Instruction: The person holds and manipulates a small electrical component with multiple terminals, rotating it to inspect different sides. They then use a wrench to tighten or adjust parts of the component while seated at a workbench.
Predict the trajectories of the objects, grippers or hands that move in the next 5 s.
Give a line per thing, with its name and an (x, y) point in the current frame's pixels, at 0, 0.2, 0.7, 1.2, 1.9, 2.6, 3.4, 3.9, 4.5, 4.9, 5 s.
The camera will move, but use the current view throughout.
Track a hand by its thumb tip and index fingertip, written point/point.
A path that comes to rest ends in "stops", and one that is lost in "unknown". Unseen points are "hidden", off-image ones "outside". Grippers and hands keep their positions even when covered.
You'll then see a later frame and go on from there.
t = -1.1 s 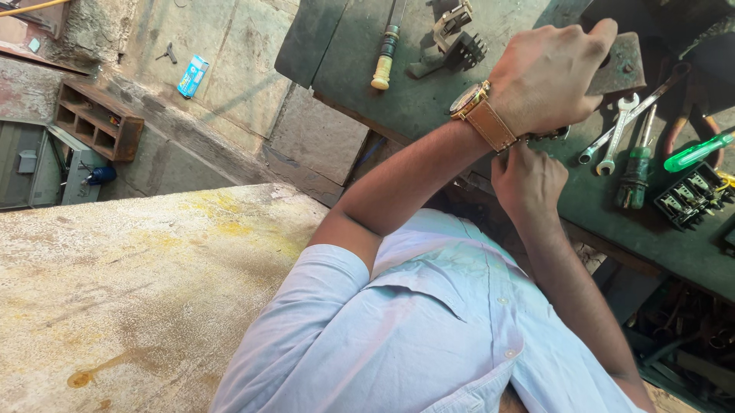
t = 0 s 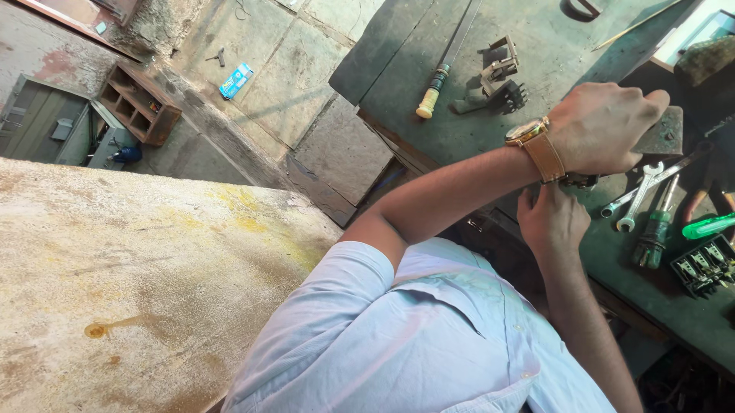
metal-plated electrical switch assembly: (655, 137) (654, 138) (656, 140) (650, 137) (652, 133) (655, 130) (652, 136) (650, 139) (644, 140) (635, 140) (632, 139)
left hand: (630, 150)/(636, 117) (631, 149)/(635, 114) (630, 152)/(632, 118) (632, 155)/(633, 114) (631, 150)/(632, 112) (632, 140)/(638, 103) (643, 155)/(631, 113) (631, 155)/(628, 114) (617, 153)/(623, 116) (610, 153)/(618, 114) (607, 153)/(617, 112)
right hand: (523, 189)/(541, 182) (526, 187)/(542, 186) (527, 195)/(542, 188) (527, 197)/(542, 186) (527, 196)/(544, 184) (525, 195)/(543, 180) (521, 200)/(541, 182) (521, 203)/(539, 187) (518, 200)/(534, 194) (508, 195)/(528, 186) (506, 198)/(527, 176)

